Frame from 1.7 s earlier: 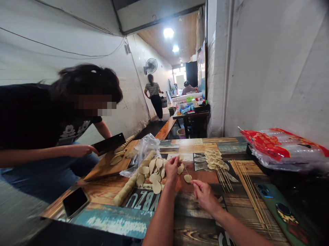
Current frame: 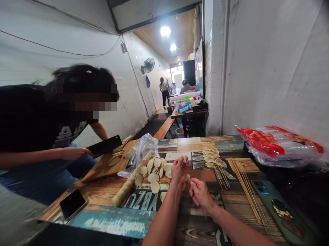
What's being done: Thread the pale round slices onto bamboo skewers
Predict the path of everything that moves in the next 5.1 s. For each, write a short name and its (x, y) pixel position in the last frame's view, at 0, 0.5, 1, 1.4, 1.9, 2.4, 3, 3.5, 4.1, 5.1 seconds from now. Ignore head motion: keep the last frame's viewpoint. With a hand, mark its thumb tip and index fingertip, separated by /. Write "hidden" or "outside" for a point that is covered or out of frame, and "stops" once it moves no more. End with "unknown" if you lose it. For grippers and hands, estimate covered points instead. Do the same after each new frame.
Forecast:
bamboo skewer with slices: (190, 179) (198, 172) (200, 168) (203, 164) (199, 166) (195, 169) (188, 181) (188, 181) (188, 180) (190, 177)
pale round slice: (188, 177) (196, 166) (199, 165) (202, 162) (198, 165) (194, 168) (187, 179) (188, 180) (187, 178) (189, 176)
pale round slice: hidden hidden hidden hidden hidden (173, 164) (170, 160) (170, 159) (171, 158) (175, 157)
left hand: (183, 156)/(181, 159) (194, 162)/(193, 165) (192, 159)/(192, 164) (187, 178)/(186, 175) (186, 172)/(187, 174) (181, 163)/(177, 164) (171, 157)/(169, 159) (171, 156)/(169, 158) (171, 156)/(170, 157) (176, 156)/(174, 157)
right hand: (188, 180)/(186, 184) (195, 170)/(195, 177) (198, 167)/(198, 173) (202, 165)/(201, 170) (199, 168)/(198, 173) (195, 172)/(194, 177) (189, 184)/(191, 191) (190, 184)/(191, 192) (190, 183)/(190, 192) (192, 180)/(190, 186)

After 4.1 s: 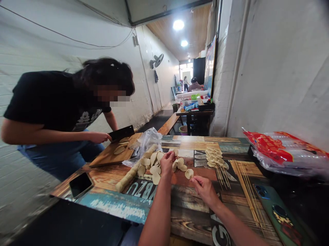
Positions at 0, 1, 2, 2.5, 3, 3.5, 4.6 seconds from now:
bamboo skewer with slices: (190, 176) (192, 173) (190, 176) (193, 172) (194, 172) (199, 165) (192, 170)
pale round slice: (189, 174) (191, 172) (190, 174) (192, 171) (193, 170) (199, 164) (193, 168)
pale round slice: (175, 153) (179, 153) (179, 154) (183, 154) (186, 158) (195, 158) (189, 162)
left hand: (175, 151)/(173, 152) (180, 152)/(178, 153) (178, 152)/(176, 152) (181, 152)/(180, 153) (184, 153)/(184, 155) (188, 154)/(189, 155) (179, 153)/(178, 153)
right hand: (192, 178)/(191, 187) (194, 176)/(192, 182) (192, 179)/(191, 187) (194, 175)/(190, 180) (195, 175)/(192, 181) (200, 169)/(196, 170) (196, 173)/(193, 178)

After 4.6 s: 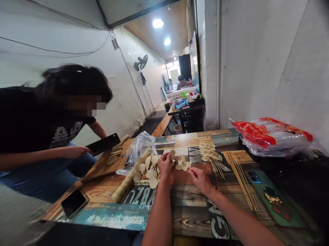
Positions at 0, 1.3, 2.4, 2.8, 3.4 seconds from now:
right hand: (190, 170)/(187, 175) (188, 176)/(189, 183) (187, 174)/(186, 180) (187, 173)/(186, 179) (187, 176)/(187, 184)

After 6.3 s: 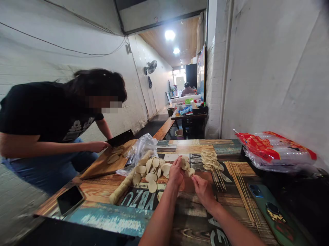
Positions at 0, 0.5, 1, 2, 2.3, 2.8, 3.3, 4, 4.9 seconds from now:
bamboo skewer with slices: (190, 171) (197, 166) (196, 168) (181, 177) (181, 176) (182, 176) stops
pale round slice: (191, 172) (197, 166) (196, 168) (184, 181) (184, 180) (186, 179) stops
pale round slice: (186, 166) (195, 160) (194, 161) (179, 174) (179, 174) (180, 173) stops
pale round slice: (183, 163) (193, 155) (191, 158) (175, 170) (176, 169) (178, 168) stops
left hand: (182, 157)/(183, 156) (178, 160)/(175, 159) (168, 169)/(168, 165) (164, 158)/(162, 158) (166, 157)/(163, 158) (171, 159)/(167, 157) (174, 159)/(168, 153) (170, 158)/(168, 157) (173, 158)/(171, 159)
right hand: (194, 177)/(191, 182) (198, 171)/(194, 174) (197, 172)/(194, 176) (188, 184)/(188, 192) (189, 184)/(188, 192) (189, 184)/(188, 190) (190, 183)/(188, 190) (190, 182)/(190, 191) (191, 183)/(193, 193)

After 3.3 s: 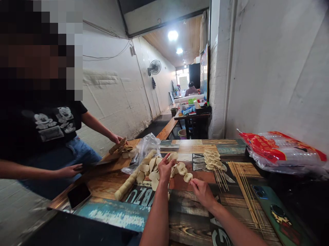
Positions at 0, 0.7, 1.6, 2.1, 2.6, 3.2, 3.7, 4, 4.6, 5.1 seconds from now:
bamboo skewer with slices: (185, 174) (185, 173) (187, 175) (196, 175) (197, 173) (196, 174) (197, 174) (196, 173) (196, 174) (194, 172)
pale round slice: (188, 178) (188, 177) (190, 178) (200, 178) (200, 177) (200, 177) (200, 178) (199, 178) (199, 179) (200, 180)
pale round slice: (183, 172) (183, 171) (184, 172) (194, 173) stops
pale round slice: (180, 167) (180, 167) (181, 167) (190, 167) stops
pale round slice: (173, 157) (172, 157) (173, 159) (183, 160) (184, 160) (185, 160) (187, 160) stops
left hand: (176, 158)/(171, 153) (172, 157)/(170, 157) (175, 157)/(173, 158) (182, 158)/(180, 159) (183, 159)/(182, 159) (184, 160)/(183, 159) (186, 159)/(184, 159) (187, 160)/(185, 160) stops
right hand: (192, 182)/(190, 189) (192, 181)/(191, 190) (193, 182)/(195, 192) (204, 182)/(207, 193) (204, 180)/(205, 189) (203, 180)/(207, 190) (204, 182)/(205, 191) (202, 181)/(201, 188) (198, 177)/(199, 183) (196, 177)/(197, 183)

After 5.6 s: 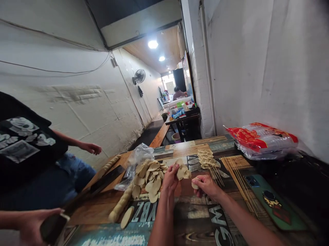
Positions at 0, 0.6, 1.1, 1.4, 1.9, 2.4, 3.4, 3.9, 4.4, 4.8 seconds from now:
bamboo skewer with slices: (187, 175) (167, 175) (171, 170) (171, 170) (179, 169) (179, 173) (171, 174) (174, 170) (181, 180) (186, 179)
pale round slice: (195, 184) (202, 192) (205, 193) stops
pale round slice: (187, 175) (167, 179) (173, 171) (172, 170) (180, 170) (180, 174) (195, 198) (205, 195) hidden hidden
pale round slice: (182, 172) (165, 173) (169, 168) (168, 166) (176, 169) (177, 173) (167, 172) (169, 170) (172, 171) (181, 171)
pale round slice: (179, 164) (160, 164) (164, 161) (163, 160) (174, 162) (176, 164) (164, 164) (165, 164) (169, 165) (177, 165)
left hand: (179, 165)/(178, 166) (158, 165)/(156, 165) (165, 163)/(163, 162) (163, 162)/(162, 162) (174, 163)/(174, 162) (176, 164)/(175, 165) (165, 163)/(164, 164) (166, 162)/(167, 161) (169, 162)/(170, 163) (176, 163)/(176, 166)
right hand: (191, 179)/(195, 188) (198, 189)/(204, 195) (197, 177)/(199, 184) (191, 188)/(190, 188) (178, 169)/(181, 177) (179, 173)/(183, 180) (190, 191)/(198, 200) (193, 176)/(192, 178) (182, 186)/(182, 191) (186, 182)/(184, 188)

